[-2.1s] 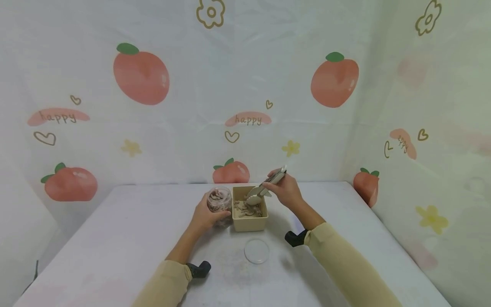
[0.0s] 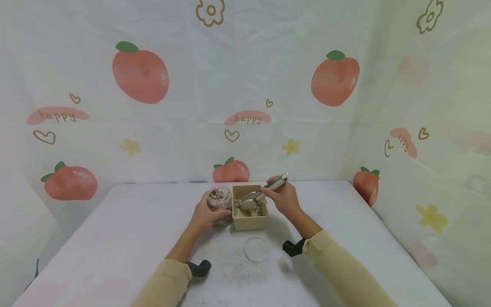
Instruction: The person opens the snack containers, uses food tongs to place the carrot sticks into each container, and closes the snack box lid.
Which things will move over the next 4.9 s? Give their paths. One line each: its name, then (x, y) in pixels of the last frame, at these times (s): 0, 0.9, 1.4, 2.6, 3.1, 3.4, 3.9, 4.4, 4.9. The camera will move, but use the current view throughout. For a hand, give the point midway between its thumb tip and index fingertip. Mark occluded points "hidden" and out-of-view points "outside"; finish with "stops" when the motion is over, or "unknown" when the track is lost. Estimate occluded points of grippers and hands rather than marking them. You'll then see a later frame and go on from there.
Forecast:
metal food tongs with white tips: (263, 192) (269, 177) (258, 171) (268, 176) (266, 187) (262, 191) (259, 192) (261, 195) (264, 195)
right hand: (262, 187) (268, 174) (259, 166) (269, 172) (265, 182) (261, 185) (255, 189) (257, 193) (262, 193)

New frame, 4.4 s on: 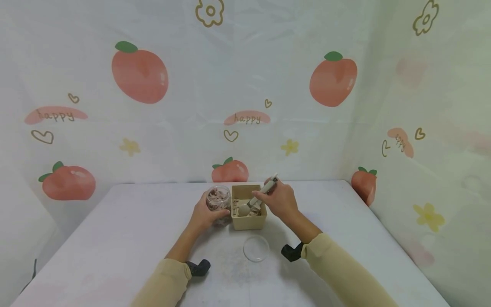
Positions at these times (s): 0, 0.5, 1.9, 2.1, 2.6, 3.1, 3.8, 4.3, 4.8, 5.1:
metal food tongs with white tips: (260, 194) (263, 195) (252, 169) (245, 175) (242, 182) (243, 178) (247, 177) (260, 174) (268, 179) (267, 185)
right hand: (256, 192) (261, 193) (250, 166) (243, 171) (239, 179) (241, 175) (245, 174) (261, 170) (269, 176) (267, 181)

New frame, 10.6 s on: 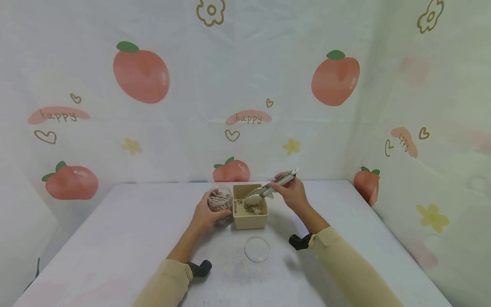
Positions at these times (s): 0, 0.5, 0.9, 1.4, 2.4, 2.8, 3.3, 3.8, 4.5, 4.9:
metal food tongs with white tips: (270, 187) (267, 188) (266, 189) (267, 186) (257, 166) (252, 167) (262, 170) (277, 171) (294, 174) (301, 182)
right hand: (271, 182) (267, 183) (266, 184) (267, 181) (258, 160) (255, 162) (267, 165) (281, 165) (298, 170) (304, 178)

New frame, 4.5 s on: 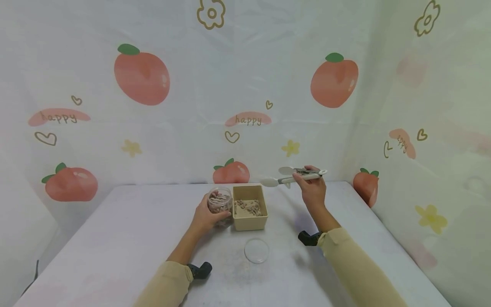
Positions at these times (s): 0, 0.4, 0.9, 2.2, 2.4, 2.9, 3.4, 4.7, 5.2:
metal food tongs with white tips: (294, 176) (301, 183) (304, 194) (304, 205) stops
right hand: (298, 171) (304, 179) (311, 189) (324, 199) (325, 201) (325, 195) (306, 190) (249, 246) (251, 258)

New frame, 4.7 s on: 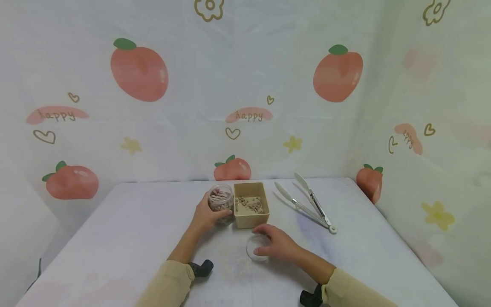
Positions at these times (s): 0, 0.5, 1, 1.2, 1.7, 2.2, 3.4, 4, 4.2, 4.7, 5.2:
clear round plastic lid: (259, 246) (258, 248) (257, 236) (254, 224) (241, 202) (231, 196) (219, 194) stops
right hand: (251, 244) (253, 255) (251, 241) (247, 231) (233, 207) (225, 200) (212, 201) stops

